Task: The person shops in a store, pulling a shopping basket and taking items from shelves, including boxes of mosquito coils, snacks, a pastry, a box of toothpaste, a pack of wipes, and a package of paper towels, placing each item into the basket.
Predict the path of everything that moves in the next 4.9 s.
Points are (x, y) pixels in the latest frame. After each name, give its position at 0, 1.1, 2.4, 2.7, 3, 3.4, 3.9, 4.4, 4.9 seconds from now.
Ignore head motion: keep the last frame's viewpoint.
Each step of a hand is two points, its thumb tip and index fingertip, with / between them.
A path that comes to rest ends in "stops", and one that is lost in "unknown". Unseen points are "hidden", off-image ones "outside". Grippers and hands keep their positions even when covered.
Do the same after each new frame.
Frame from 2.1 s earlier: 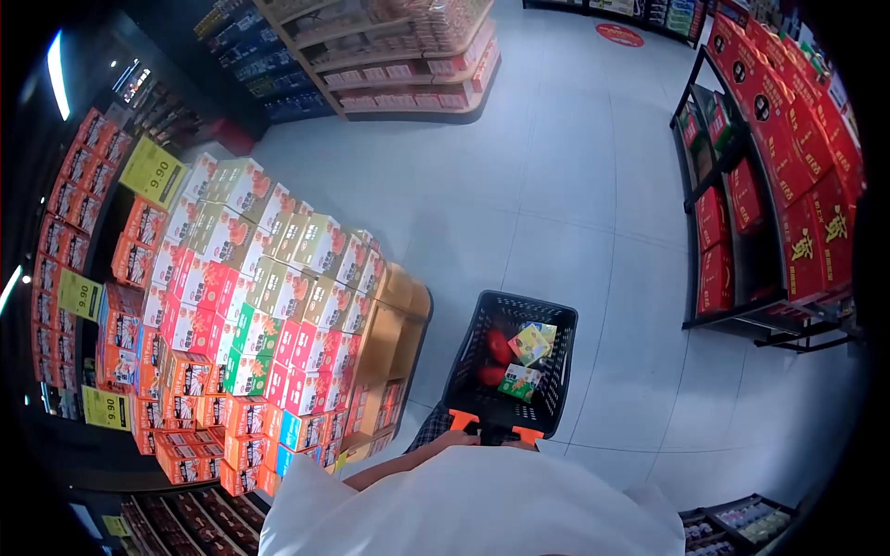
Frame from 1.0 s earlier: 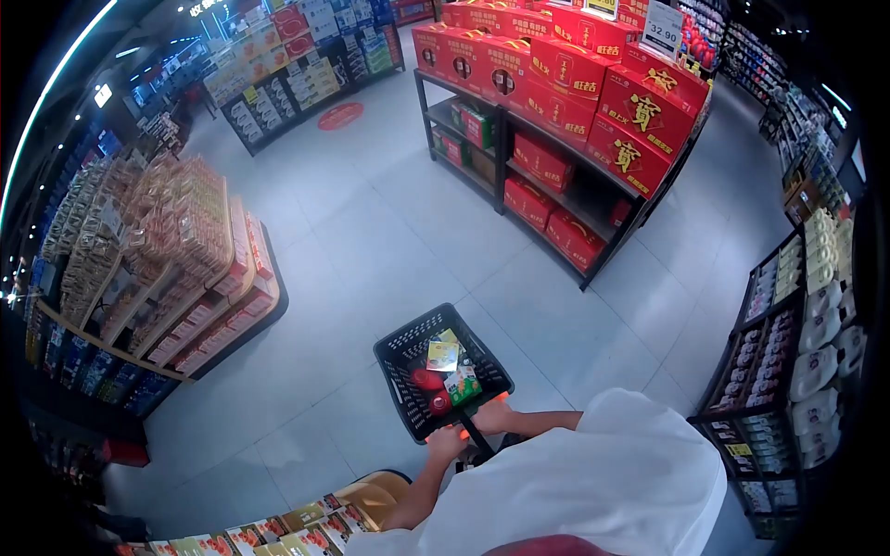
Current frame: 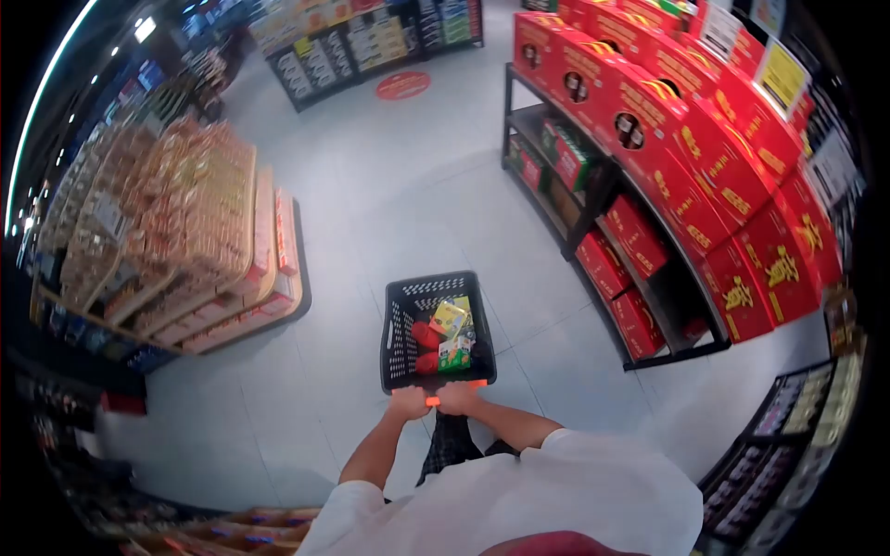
black shopping basket with orange handle: (437, 331) (418, 220) (377, 149) (372, 143) (369, 140) (357, 135) (364, 132) stops
pastry in clear box with green label: hidden hidden hidden hidden hidden hidden (178, 186) (190, 157) (254, 127)
left hand: (428, 406)/(421, 403) (415, 234)/(414, 236) (375, 127)/(374, 131) (370, 122)/(369, 125) (365, 118)/(365, 120) (321, 126)/(321, 130) (177, 181)/(172, 193) (186, 153)/(177, 156) (245, 119)/(248, 121)
right hand: (441, 406)/(447, 401) (429, 236)/(436, 232) (385, 133)/(389, 132) (376, 122)/(380, 122) (374, 121)/(376, 119) (330, 133)/(333, 134) (184, 173)/(181, 170) (184, 149)/(182, 146) (251, 112)/(253, 116)

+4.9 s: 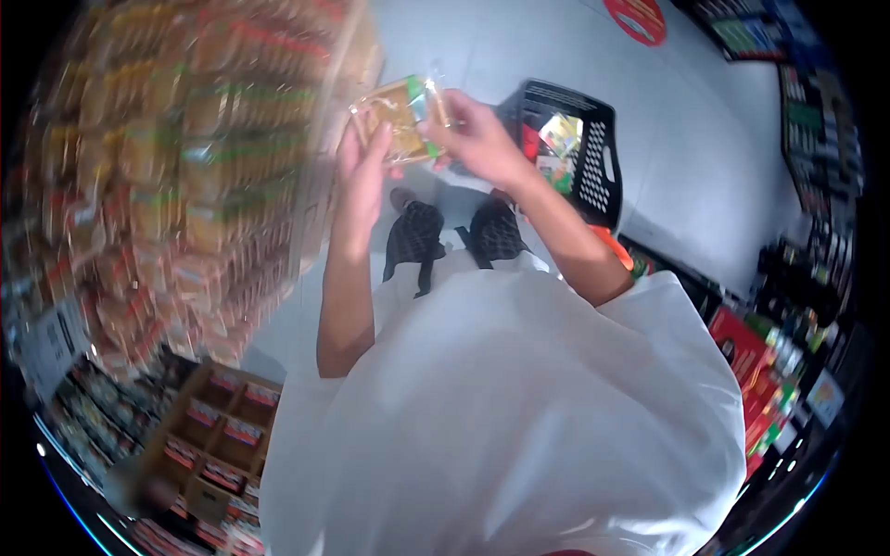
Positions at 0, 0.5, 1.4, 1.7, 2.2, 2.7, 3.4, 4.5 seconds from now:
black shopping basket with orange handle: (567, 150) (567, 150) (567, 150) (567, 150) (601, 178) (604, 179) (668, 114) (731, 123)
pastry in clear box with green label: (402, 121) (597, 194) (549, 180) (695, 190) stops
left hand: (385, 124)/(391, 114) (597, 204)/(588, 198) (541, 190)/(535, 182) (564, 212)/(560, 208) (582, 270)/(581, 260) (573, 254)/(568, 245) (640, 145)/(636, 133) (727, 93)/(724, 89)
right hand: (423, 126)/(422, 117) (603, 199)/(598, 195) (562, 187)/(565, 191) (583, 208)/(585, 213) (597, 271)/(596, 264) (599, 255)/(599, 249) (650, 159)/(647, 163) (733, 104)/(729, 107)

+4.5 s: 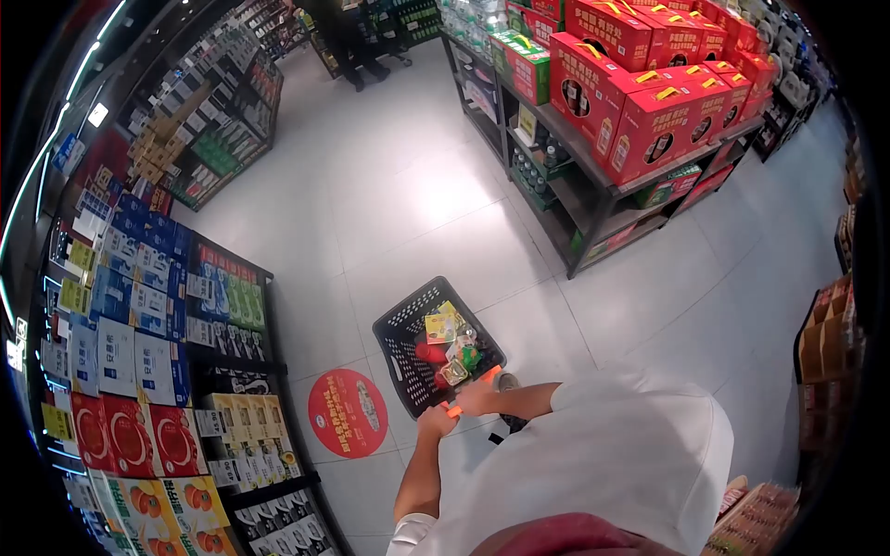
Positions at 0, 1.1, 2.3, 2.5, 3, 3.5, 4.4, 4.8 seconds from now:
black shopping basket with orange handle: (438, 346) (420, 240) (428, 171) (428, 163) (424, 159) (422, 156) (421, 159) (425, 151)
left hand: (456, 415)/(446, 412) (396, 278)/(390, 276) (406, 174)/(404, 175) (405, 163)/(402, 163) (405, 143)/(402, 147) (407, 140)/(402, 142) (406, 141)/(401, 142) (415, 134)/(416, 133)
right hand: (468, 410)/(469, 404) (406, 279)/(413, 278) (416, 168)/(419, 170) (415, 156)/(418, 158) (417, 144)/(420, 144) (419, 136)/(421, 138) (416, 135)/(416, 137) (420, 125)/(425, 126)

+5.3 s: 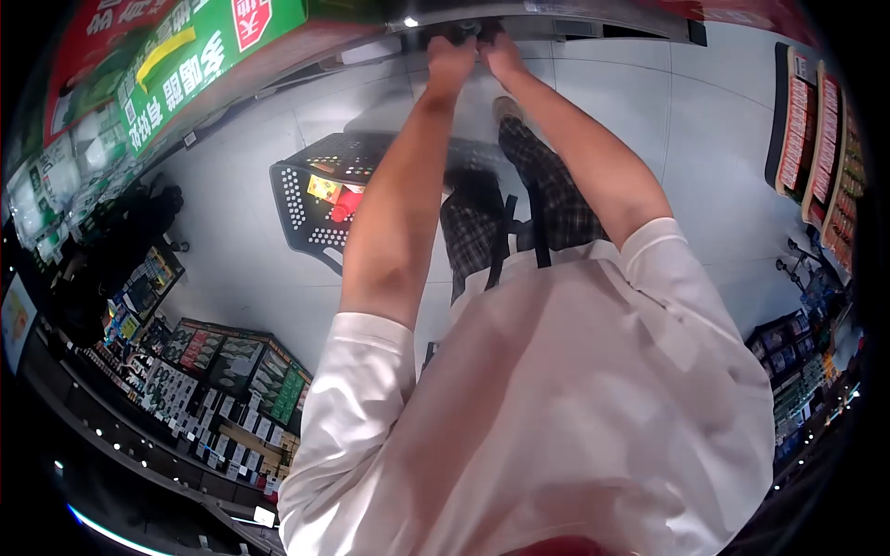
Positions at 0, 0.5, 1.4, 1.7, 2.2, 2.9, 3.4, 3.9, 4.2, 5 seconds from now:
black shopping basket with orange handle: (331, 195) (331, 195) (331, 195) (331, 195) (331, 195) (331, 195) (331, 195) (331, 195) (307, 255) (295, 268)
small clear water bottle: (470, 33) (479, 49) (341, 271) (336, 274) (318, 266) (311, 206) (314, 203) (296, 242) (284, 274) (284, 274)
left hand: (471, 44)/(447, 39) (471, 60)/(462, 44) (321, 273)/(308, 270) (338, 284)/(327, 291) (325, 257)/(319, 261) (318, 198)/(314, 200) (316, 201)/(316, 202) (313, 217)/(312, 217) (371, 310)/(370, 301) (357, 318)/(356, 312)
right hand: (471, 43)/(482, 28) (475, 63)/(472, 32) (368, 279)/(330, 243) (364, 243)/(337, 230) (351, 253)/(357, 250) (313, 198)/(318, 201) (318, 192)/(323, 197) (308, 222)/(313, 220) (366, 316)/(358, 297) (353, 293)/(353, 283)

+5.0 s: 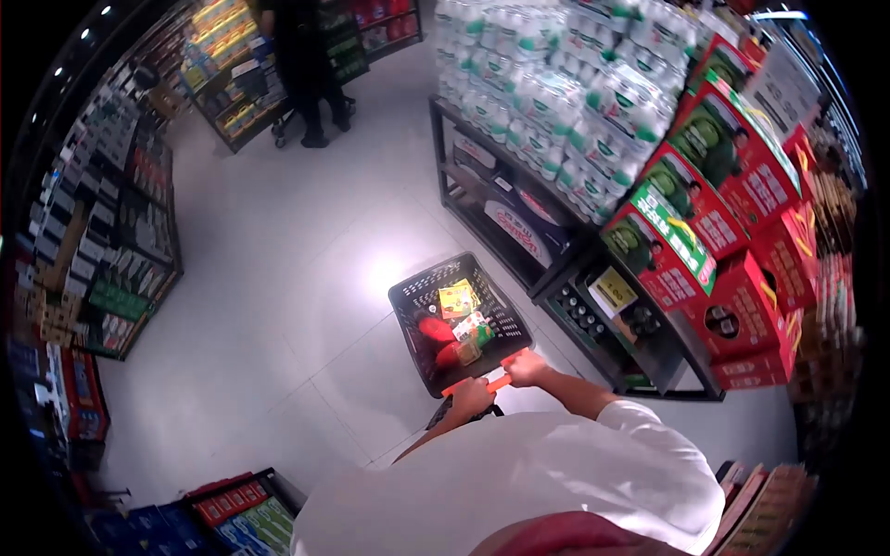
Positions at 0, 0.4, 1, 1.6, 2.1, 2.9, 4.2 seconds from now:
black shopping basket with orange handle: (459, 321) (426, 277) (384, 199) (364, 139) (367, 102) (415, 62) (504, 32)
left hand: (492, 394)/(486, 391) (460, 339)/(455, 336) (399, 243)/(395, 243) (353, 170)/(352, 171) (343, 124)/(344, 122) (384, 73)/(384, 75) (479, 33)/(478, 35)
right hand: (509, 379)/(515, 375) (482, 328)/(484, 321) (418, 234)/(421, 231) (369, 167)/(373, 167) (355, 125)/(361, 126) (391, 73)/(394, 76) (481, 34)/(485, 37)

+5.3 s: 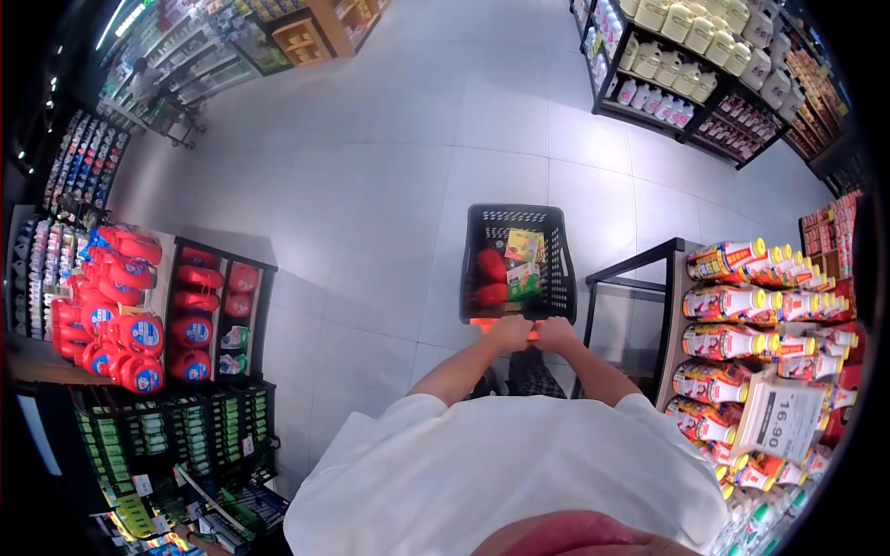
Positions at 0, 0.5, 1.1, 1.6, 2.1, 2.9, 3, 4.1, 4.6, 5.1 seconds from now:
black shopping basket with orange handle: (517, 264) (524, 173) (510, 87) (503, 43) (508, 13) outside outside outside outside outside
left hand: (527, 342)/(526, 334) (529, 242)/(523, 237) (516, 128)/(511, 127) (509, 69)/(505, 71) (508, 32)/(501, 34) outside outside outside outside outside
right hand: (535, 342)/(543, 336) (538, 240)/(540, 240) (522, 130)/(524, 130) (514, 74)/(518, 76) (514, 33)/(516, 36) outside outside outside outside outside

